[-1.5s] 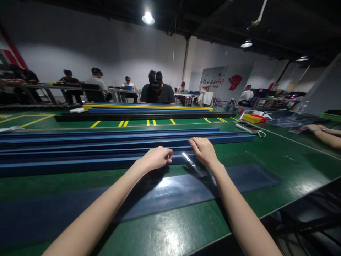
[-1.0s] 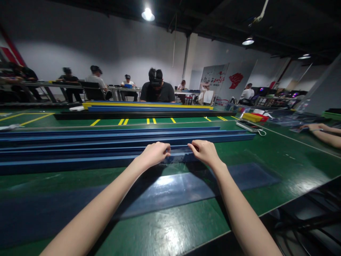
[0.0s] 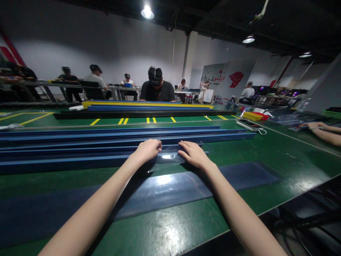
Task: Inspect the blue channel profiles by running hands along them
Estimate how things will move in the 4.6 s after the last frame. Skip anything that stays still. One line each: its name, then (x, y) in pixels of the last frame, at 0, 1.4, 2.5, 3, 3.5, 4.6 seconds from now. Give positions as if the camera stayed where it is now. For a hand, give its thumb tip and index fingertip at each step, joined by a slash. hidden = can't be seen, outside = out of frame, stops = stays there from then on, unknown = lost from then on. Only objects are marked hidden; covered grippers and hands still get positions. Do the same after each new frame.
clear plastic film strip: (164, 156) (137, 150) (130, 153) stops
left hand: (159, 149)/(160, 151) (170, 152)/(169, 144) stops
right hand: (179, 151)/(179, 143) (191, 146)/(191, 144) stops

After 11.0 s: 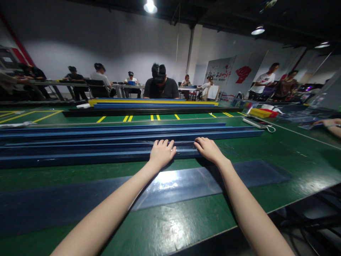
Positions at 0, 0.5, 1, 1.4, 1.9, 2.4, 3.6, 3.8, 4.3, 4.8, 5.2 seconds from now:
left hand: (175, 148)/(173, 142) (175, 147)/(174, 141) (175, 147)/(173, 141) (175, 147)/(174, 142) (175, 148)/(174, 142) (175, 147)/(174, 142) (176, 149)/(177, 145) (174, 146)/(173, 147) (171, 143)/(166, 147) (177, 148)/(177, 146) (173, 144)/(170, 148)

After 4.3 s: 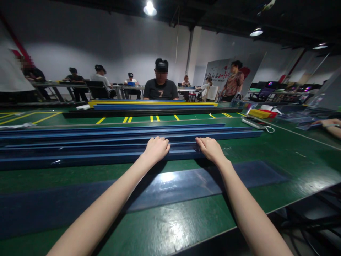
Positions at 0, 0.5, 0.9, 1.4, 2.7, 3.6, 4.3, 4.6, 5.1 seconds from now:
left hand: (170, 144)/(166, 148) (176, 149)/(176, 147) (172, 145)/(169, 149) (175, 147)/(174, 147) (177, 148)/(175, 147) (177, 149)/(176, 147) (174, 145)/(168, 147) (177, 147)/(173, 147) (177, 147)/(173, 148)
right hand: (196, 139)/(198, 146) (190, 143)/(190, 146) (198, 138)/(199, 145) (191, 142)/(192, 148) (191, 142)/(193, 147) (191, 142)/(191, 147) (198, 137)/(200, 144) (193, 140)/(194, 146) (196, 139)/(196, 145)

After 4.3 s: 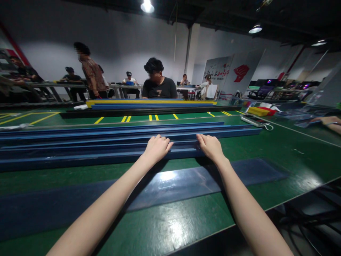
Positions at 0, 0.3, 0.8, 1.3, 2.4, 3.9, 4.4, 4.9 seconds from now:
left hand: (173, 143)/(167, 146) (176, 146)/(172, 146) (176, 146)/(172, 147) (177, 147)/(174, 145) (178, 152)/(179, 146) (181, 155)/(183, 151) stops
right hand: (197, 136)/(199, 143) (192, 138)/(194, 145) (195, 137)/(195, 143) (195, 137)/(194, 143) (207, 138)/(202, 140) (207, 140)/(209, 146) (206, 143)/(209, 148) (206, 143)/(208, 147)

